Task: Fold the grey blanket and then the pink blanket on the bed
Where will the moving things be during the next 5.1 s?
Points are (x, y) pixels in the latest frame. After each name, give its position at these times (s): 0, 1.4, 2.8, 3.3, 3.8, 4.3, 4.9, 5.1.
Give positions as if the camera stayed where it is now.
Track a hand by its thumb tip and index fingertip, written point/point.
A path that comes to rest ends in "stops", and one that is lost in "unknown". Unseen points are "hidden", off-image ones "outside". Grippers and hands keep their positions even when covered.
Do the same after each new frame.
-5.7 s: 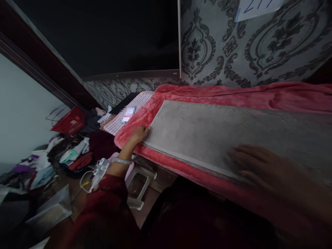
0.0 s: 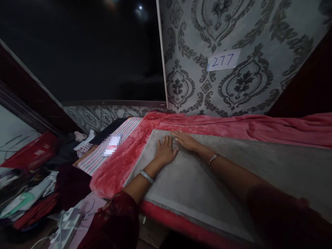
left hand: (178, 147)/(173, 137) (186, 137)/(187, 135) (259, 151)/(262, 146) (308, 140)/(310, 147) outside outside outside outside
right hand: (174, 139)/(170, 134) (214, 167)/(199, 157) outside/(254, 207) (281, 167)/(271, 150) outside outside outside outside

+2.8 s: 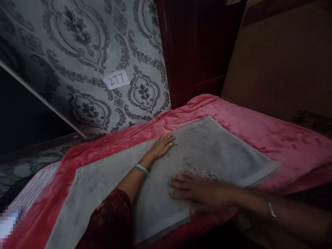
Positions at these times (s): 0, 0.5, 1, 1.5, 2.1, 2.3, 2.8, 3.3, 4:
left hand: (172, 144)/(174, 138) (186, 125)/(192, 127) (196, 117)/(201, 117) (208, 129)/(209, 123) (218, 128)/(217, 121) (217, 129)/(218, 121) (215, 126)/(216, 120) (181, 133)/(180, 126) (182, 150)/(184, 145)
right hand: (191, 221)/(170, 201) (183, 150)/(177, 140) (198, 135)/(195, 125) (230, 162)/(240, 149) (221, 149)/(227, 138) (222, 150)/(228, 138) (227, 153)/(234, 142) (220, 148)/(221, 137) (224, 171)/(215, 158)

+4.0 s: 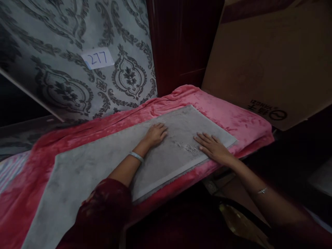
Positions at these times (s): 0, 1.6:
left hand: (166, 133)/(168, 129) (177, 191)/(182, 171)
right hand: (198, 146)/(193, 138) (196, 150)/(191, 150)

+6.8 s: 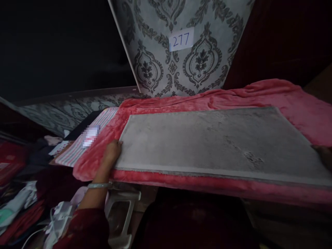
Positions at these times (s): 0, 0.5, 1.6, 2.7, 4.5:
grey blanket: (207, 140) (202, 141) (196, 139) (196, 139) (219, 143)
left hand: (121, 143)/(121, 146) (122, 139)/(123, 143) (137, 139)/(136, 130) (123, 138)/(124, 140) (197, 108)/(195, 111)

